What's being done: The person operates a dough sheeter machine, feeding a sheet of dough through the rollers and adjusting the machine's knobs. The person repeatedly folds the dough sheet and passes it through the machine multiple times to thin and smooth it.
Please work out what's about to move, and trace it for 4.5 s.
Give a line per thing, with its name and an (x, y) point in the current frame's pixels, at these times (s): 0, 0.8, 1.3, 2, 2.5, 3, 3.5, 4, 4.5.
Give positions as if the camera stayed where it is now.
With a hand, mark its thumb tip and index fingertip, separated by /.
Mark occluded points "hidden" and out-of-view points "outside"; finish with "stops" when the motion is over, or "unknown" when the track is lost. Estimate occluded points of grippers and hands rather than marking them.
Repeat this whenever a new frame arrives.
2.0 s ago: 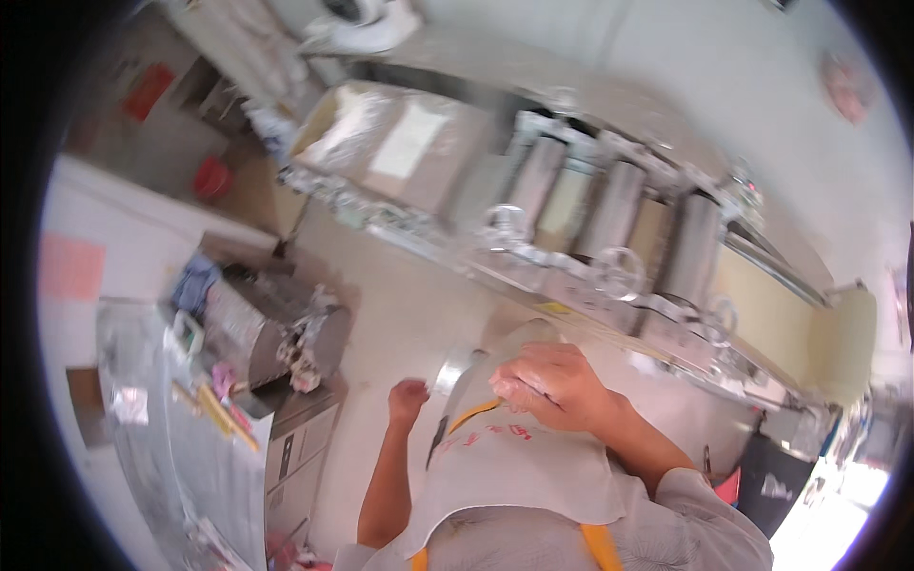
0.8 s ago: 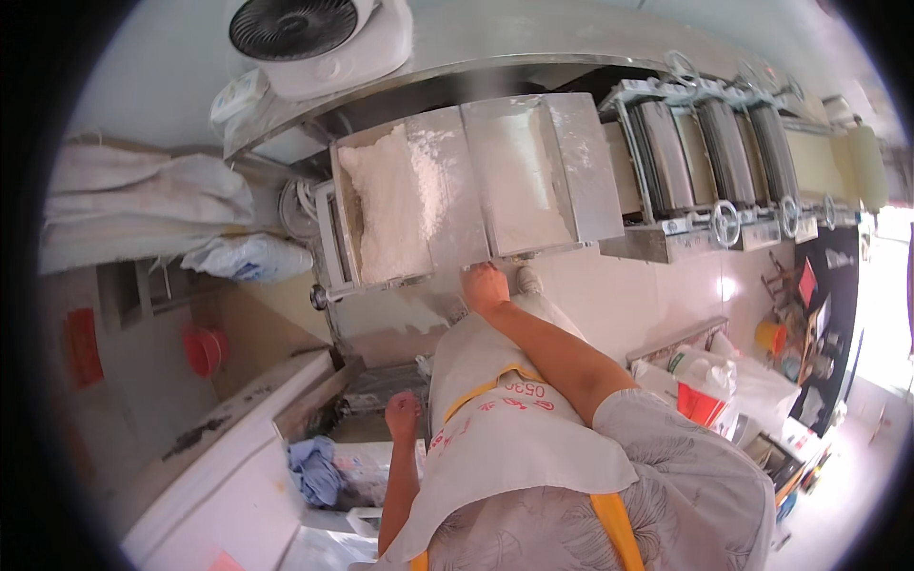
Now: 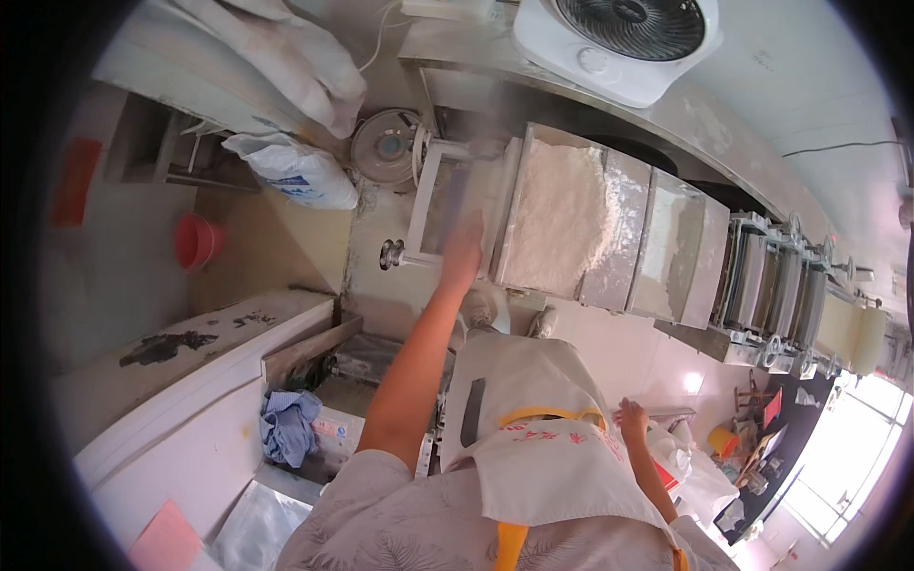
left hand: (474, 228)/(474, 220) (546, 365)/(539, 362) (711, 391)/(705, 387) (751, 316)/(742, 316) (725, 376)/(722, 381) (748, 378)/(744, 379) (712, 428)/(707, 432) (685, 428)/(683, 428) (698, 406)/(694, 405)
right hand: (621, 403)/(618, 409) (617, 445)/(610, 446) (670, 445)/(664, 444) (684, 471)/(677, 472) (748, 426)/(743, 425) (748, 413)/(744, 415) (748, 407)/(746, 406) (756, 394)/(754, 394) (767, 372)/(765, 368)

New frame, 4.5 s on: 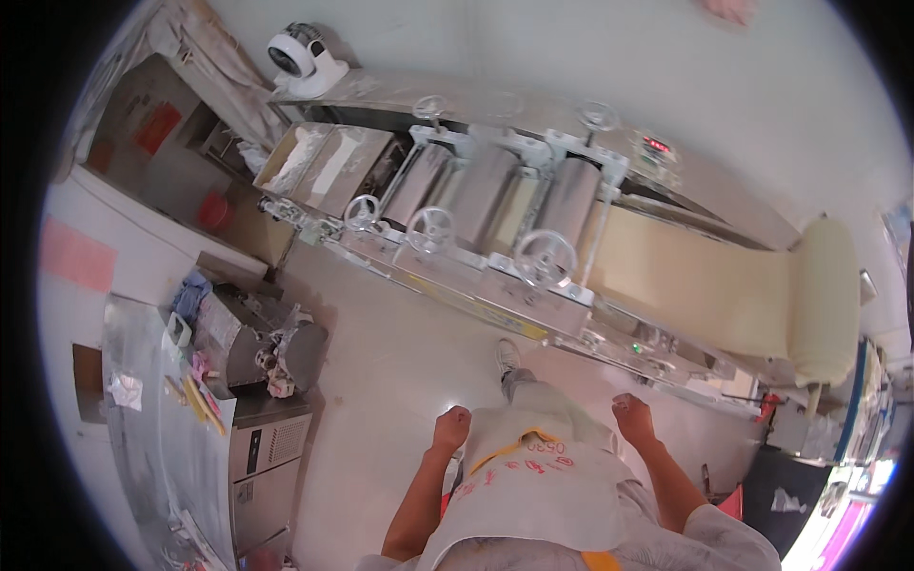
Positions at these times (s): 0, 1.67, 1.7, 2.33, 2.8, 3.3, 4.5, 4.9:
left hand: (464, 414)/(465, 415) (373, 276)/(384, 282) (374, 276)/(385, 281) (374, 274)/(383, 273) stops
right hand: (615, 406)/(615, 402) (620, 358)/(631, 351) (621, 361)/(634, 353) (638, 350)/(626, 338) (637, 345)/(625, 335) (615, 330)/(613, 326) (637, 346)/(624, 335) (632, 342)/(621, 332)

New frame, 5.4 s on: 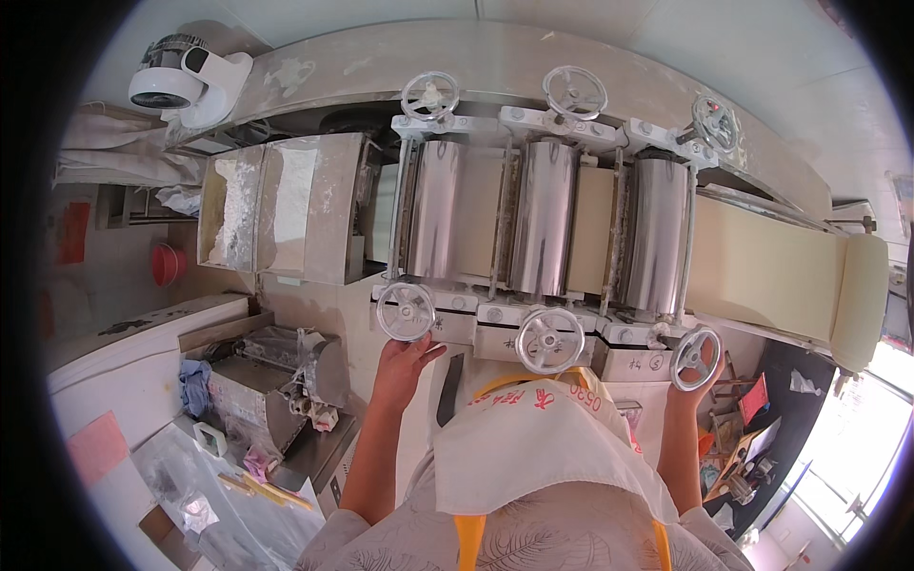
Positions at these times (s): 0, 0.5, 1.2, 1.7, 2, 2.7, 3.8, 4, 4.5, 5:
right hand: (719, 345)/(703, 330) (718, 346)/(702, 332) (714, 353)/(711, 332) (716, 351)/(707, 332) (714, 351)/(710, 332) (705, 353)/(714, 334) (708, 348)/(695, 356) stops

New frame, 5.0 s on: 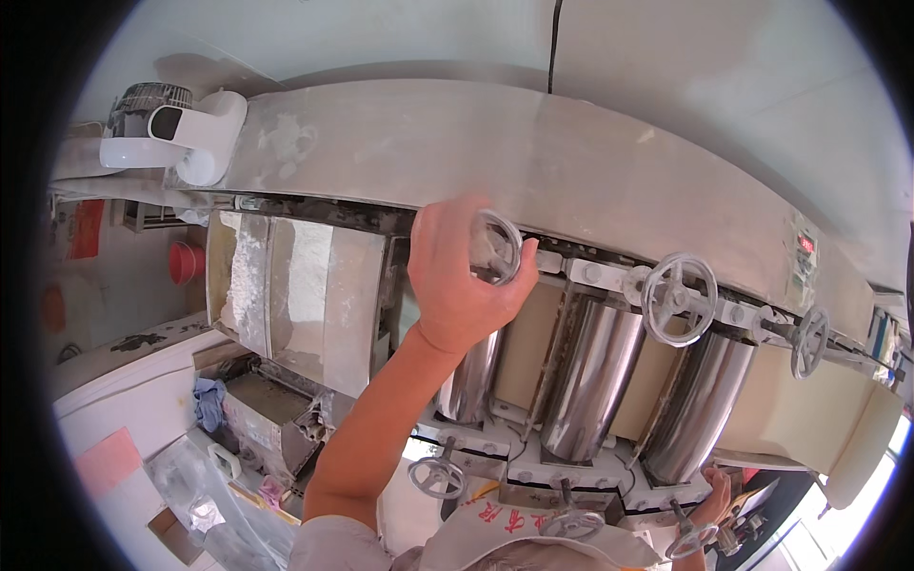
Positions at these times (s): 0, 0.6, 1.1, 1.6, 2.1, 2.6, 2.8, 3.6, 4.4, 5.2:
left hand: (517, 242)/(490, 200) (512, 247)/(495, 207) (342, 417)/(356, 413) (391, 412)/(400, 409) (394, 404)/(404, 401) (393, 401)/(403, 398) (391, 401)/(404, 397) (391, 403)/(403, 397) (390, 403)/(402, 397) (398, 401)/(398, 394)
right hand: (719, 476)/(706, 477) (720, 476)/(706, 478) (719, 473)/(708, 475) (700, 474)/(715, 464) (698, 473)/(712, 463) (705, 468)/(710, 459) stops

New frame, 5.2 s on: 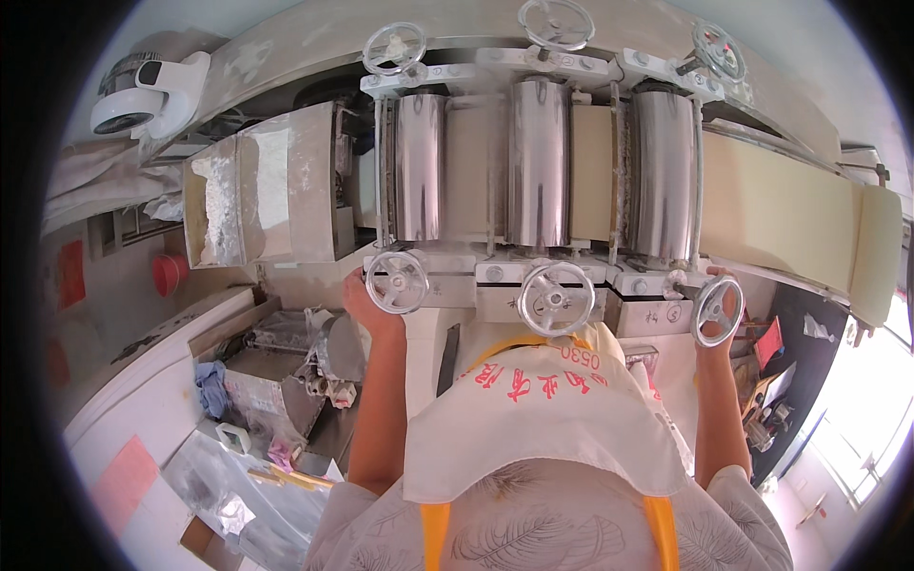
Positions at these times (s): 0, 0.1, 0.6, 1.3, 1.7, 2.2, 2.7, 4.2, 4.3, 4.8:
silver three-spoke handwheel: (718, 51) (718, 51) (718, 51) (718, 51) (718, 51) (718, 51) (718, 51) (691, 52) (690, 50) (714, 50)
left hand: (371, 278)/(370, 272) (372, 279)/(371, 273) (373, 279)/(368, 273) (371, 277)/(369, 271) (375, 273)/(368, 268) (370, 273)/(366, 267) (369, 275)/(364, 267) (343, 292)/(328, 278) (341, 285)/(330, 273) (332, 281)/(332, 280)
right hand: (711, 284)/(707, 277) (711, 285)/(707, 277) (715, 283)/(709, 276) (725, 282)/(715, 271) (732, 285)/(724, 269) (725, 274)/(714, 274) (714, 277)/(704, 277) (680, 66)/(679, 24) (680, 66)/(679, 25) (729, 301)/(735, 215)

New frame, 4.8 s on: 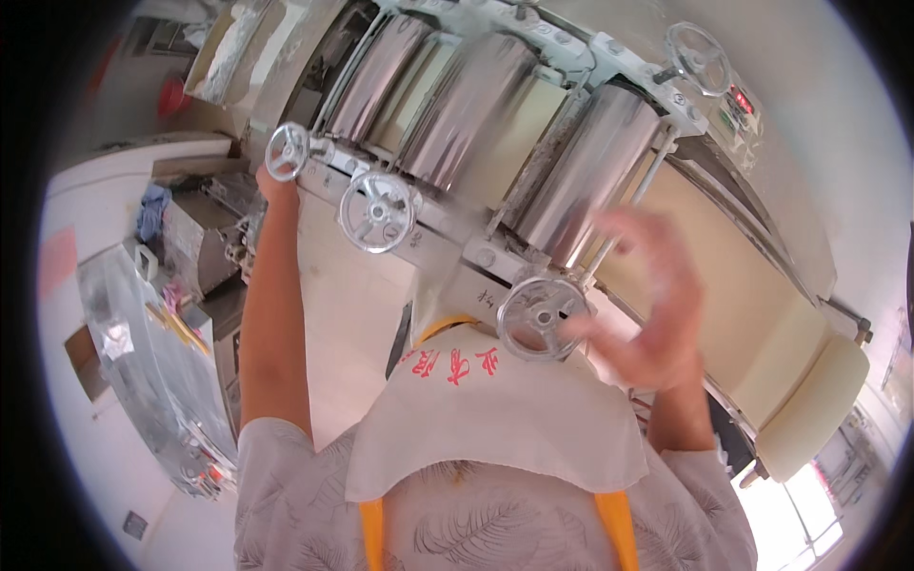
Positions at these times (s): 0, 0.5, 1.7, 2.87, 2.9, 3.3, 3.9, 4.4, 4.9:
left hand: (284, 150)/(287, 151) (279, 147)/(280, 147) (286, 144)/(294, 148) (254, 176)/(269, 155) (296, 162)/(318, 139) (555, 98)/(538, 118) (560, 90)/(534, 92) (562, 107)/(534, 122) (578, 90)/(546, 101)
right hand: (566, 312)/(616, 212) (505, 316)/(541, 263) (565, 339)/(619, 279) (619, 309)/(624, 301) (618, 308)/(624, 299) (602, 302)/(610, 290) (599, 305)/(603, 290) stops

